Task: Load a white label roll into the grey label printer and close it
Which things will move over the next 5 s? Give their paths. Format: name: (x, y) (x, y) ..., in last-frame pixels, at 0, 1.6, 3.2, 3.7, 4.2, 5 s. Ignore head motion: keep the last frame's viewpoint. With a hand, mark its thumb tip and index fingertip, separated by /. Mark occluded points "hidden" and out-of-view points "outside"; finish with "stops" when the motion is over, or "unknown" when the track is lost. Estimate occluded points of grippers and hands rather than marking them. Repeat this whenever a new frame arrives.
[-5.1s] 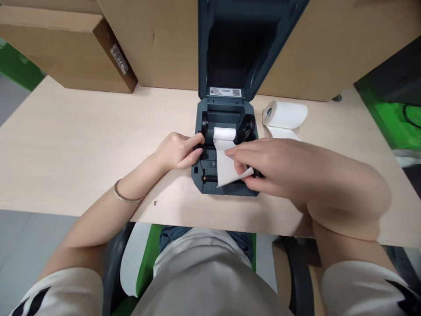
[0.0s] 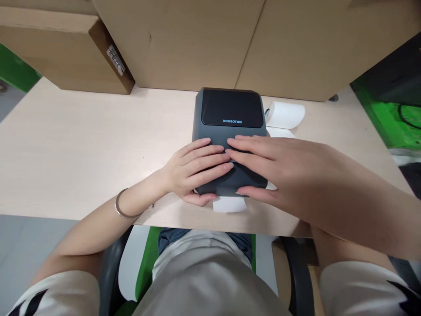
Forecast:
grey label printer lid: (230, 139) (267, 33) (242, 35) stops
small white label roll: (221, 136) (221, 136) (221, 138) (225, 133) (273, 105) (257, 115)
left hand: (215, 199)/(234, 172) (209, 178)/(218, 157) (200, 156)/(213, 145) (199, 153)/(203, 150) stops
right hand: (242, 181)/(229, 150) (298, 83)/(263, 77) (216, 136)/(217, 136) (228, 126)/(225, 130) (276, 108)/(274, 106) (274, 122)/(274, 107)

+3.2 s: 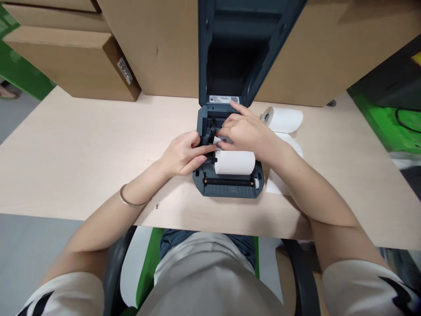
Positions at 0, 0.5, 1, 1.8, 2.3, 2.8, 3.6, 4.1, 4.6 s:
small white label roll: (222, 142) (227, 137) (272, 111) (257, 120) stops
large white label roll: (283, 119) (283, 119) (283, 119) (278, 118) (300, 120) (226, 133) stops
left hand: (203, 159)/(215, 148) (202, 156)/(205, 153) (202, 153)/(206, 153) (202, 154)/(205, 153) (202, 153)/(201, 155) (203, 154)/(201, 155) (203, 153)/(203, 155) (200, 154)/(210, 148) (212, 213)/(231, 182)
right hand: (218, 140)/(219, 140) (229, 131)/(227, 135) (275, 114)/(273, 111) (273, 127)/(273, 112) (289, 148)/(285, 110) (227, 147)/(217, 123) (210, 205)/(213, 172) (231, 187)/(235, 182) (284, 58)/(249, 62)

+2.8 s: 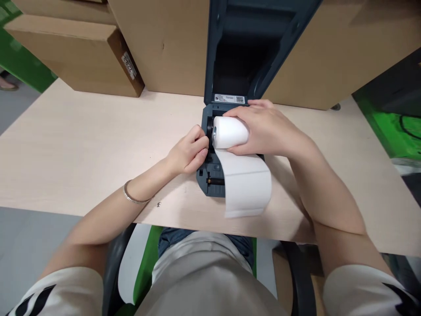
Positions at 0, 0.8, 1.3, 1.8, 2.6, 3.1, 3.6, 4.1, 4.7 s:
grey label printer lid: (251, 48) (251, 48) (251, 48) (249, 45) (243, 141) (240, 144) stops
left hand: (207, 153)/(204, 154) (207, 152)/(207, 154) (204, 153)/(214, 147) (215, 213)/(235, 183) (183, 190)/(213, 138) (205, 202)/(233, 174) (217, 194)/(231, 186) (215, 194)/(230, 180) (228, 193)/(255, 169)
right hand: (230, 147)/(221, 122) (213, 205)/(216, 172) (236, 187)/(240, 183) (293, 57)/(257, 61) (250, 99)/(254, 112) (221, 150)/(199, 115) (211, 152)/(199, 142) (221, 145)/(197, 136) (248, 196)/(233, 150)

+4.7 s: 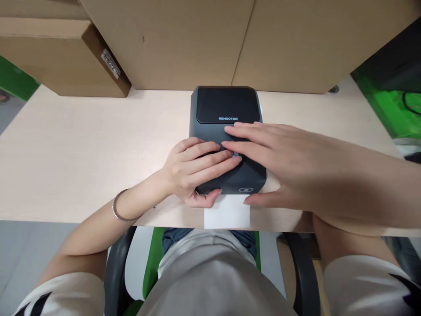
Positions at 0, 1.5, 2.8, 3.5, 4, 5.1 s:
grey label printer lid: (228, 139) (243, 42) (230, 37) stops
large white label roll: (220, 129) (220, 129) (217, 129) hidden hidden (277, 121)
left hand: (220, 191)/(244, 164) (193, 157)/(199, 144) (201, 144)/(192, 155) stops
right hand: (242, 191)/(223, 145) (237, 88)/(242, 55) (217, 139)/(215, 117) unknown

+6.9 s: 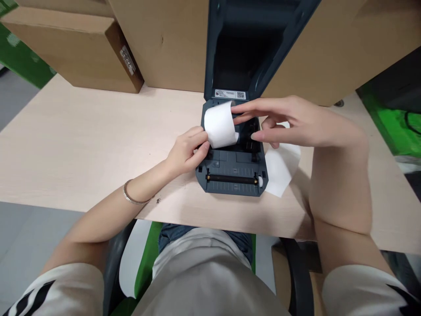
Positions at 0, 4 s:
grey label printer lid: (251, 46) (239, 140)
right hand: (247, 138)/(227, 116) (215, 174)/(198, 125)

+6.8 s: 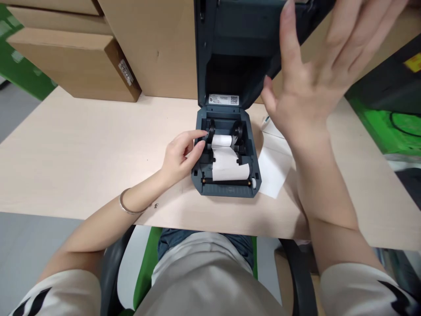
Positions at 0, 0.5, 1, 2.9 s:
small white label roll: (222, 141) (222, 141) (217, 135) hidden
large white label roll: (271, 126) (271, 126) (271, 126) (265, 118)
left hand: (203, 143)/(208, 135) (204, 149)/(213, 148) (208, 146)/(195, 155) (207, 145)/(193, 155)
right hand: (232, 145)/(216, 118) (219, 136)/(220, 134) (225, 134)/(215, 135) (253, 150)/(248, 101)

